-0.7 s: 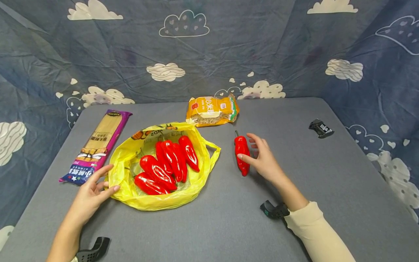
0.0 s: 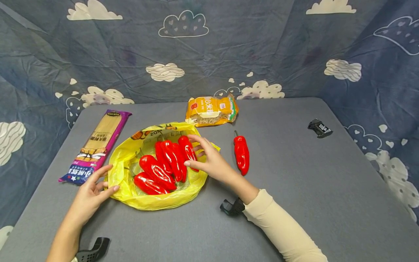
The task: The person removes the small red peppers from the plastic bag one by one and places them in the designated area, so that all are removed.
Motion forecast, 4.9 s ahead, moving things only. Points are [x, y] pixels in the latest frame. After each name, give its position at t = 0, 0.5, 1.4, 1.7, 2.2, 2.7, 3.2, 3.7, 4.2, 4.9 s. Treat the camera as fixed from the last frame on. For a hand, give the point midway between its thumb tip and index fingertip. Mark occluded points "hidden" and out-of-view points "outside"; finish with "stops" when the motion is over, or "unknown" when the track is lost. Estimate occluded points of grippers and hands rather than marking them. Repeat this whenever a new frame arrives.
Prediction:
small red pepper: [174, 159] [174, 159] [211, 144] [251, 143] [254, 152] stops
small red pepper: [187, 151] [187, 151] [187, 151] [187, 151] [187, 151] [187, 151] [187, 151] [187, 151] [189, 150] [200, 152]
right hand: [193, 149] [179, 157] [220, 145] [259, 142] [263, 151] [252, 141] [201, 150] [196, 153] [192, 155] [211, 159]

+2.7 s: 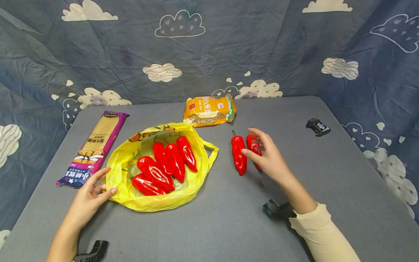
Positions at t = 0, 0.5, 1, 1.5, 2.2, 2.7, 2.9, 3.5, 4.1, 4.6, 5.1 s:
small red pepper: [187, 153] [187, 153] [187, 153] [187, 151] [197, 153] [265, 145] [267, 149] [262, 148] stops
right hand: [250, 141] [199, 151] [194, 154] [191, 155] [209, 159] [272, 147] [274, 149] [253, 144] [190, 159] [182, 163] [179, 163]

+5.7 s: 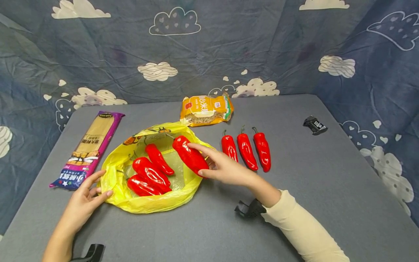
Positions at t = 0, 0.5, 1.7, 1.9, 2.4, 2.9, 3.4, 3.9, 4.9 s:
small red pepper: [191, 155] [270, 140] [269, 148] stops
small red pepper: [158, 159] [158, 159] [158, 159] [158, 159] [158, 159] [158, 159] [156, 158] [176, 153] [252, 183]
right hand: [200, 158] [278, 141] [271, 137] [244, 137] [187, 153] [169, 161] [169, 164] [192, 160] [262, 187]

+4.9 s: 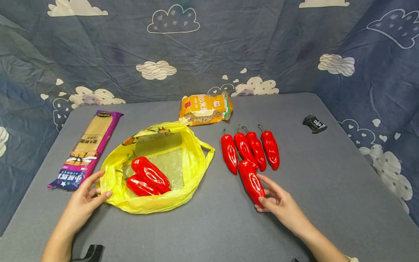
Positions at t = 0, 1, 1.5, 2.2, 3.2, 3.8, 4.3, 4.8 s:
small red pepper: [150, 172] [150, 172] [150, 172] [150, 172] [271, 172] [272, 188] [269, 183] [269, 183]
right hand: [262, 186] [216, 168] [163, 165] [158, 172] [278, 171] [277, 185] [273, 175] [205, 162]

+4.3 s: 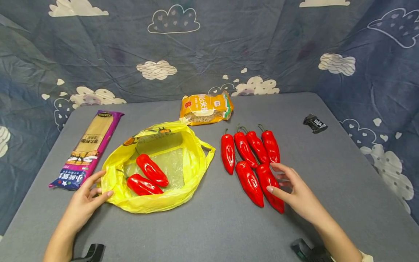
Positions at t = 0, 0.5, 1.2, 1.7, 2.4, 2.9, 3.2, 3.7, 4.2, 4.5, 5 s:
small red pepper: [152, 170] [152, 170] [151, 169] [150, 170] [163, 172] [228, 161] [273, 170] [285, 183] stops
right hand: [273, 175] [205, 161] [160, 173] [157, 173] [171, 174] [238, 169] [282, 178] [293, 189] [291, 184] [274, 169] [188, 165]

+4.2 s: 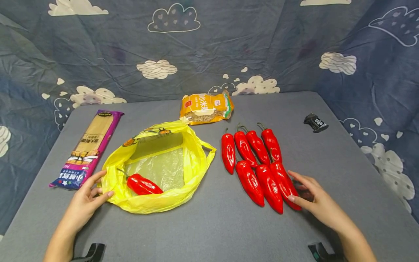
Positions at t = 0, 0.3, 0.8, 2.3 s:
small red pepper: [143, 185] [143, 185] [143, 185] [152, 174]
right hand: [292, 184] [275, 169] [188, 165] [151, 166]

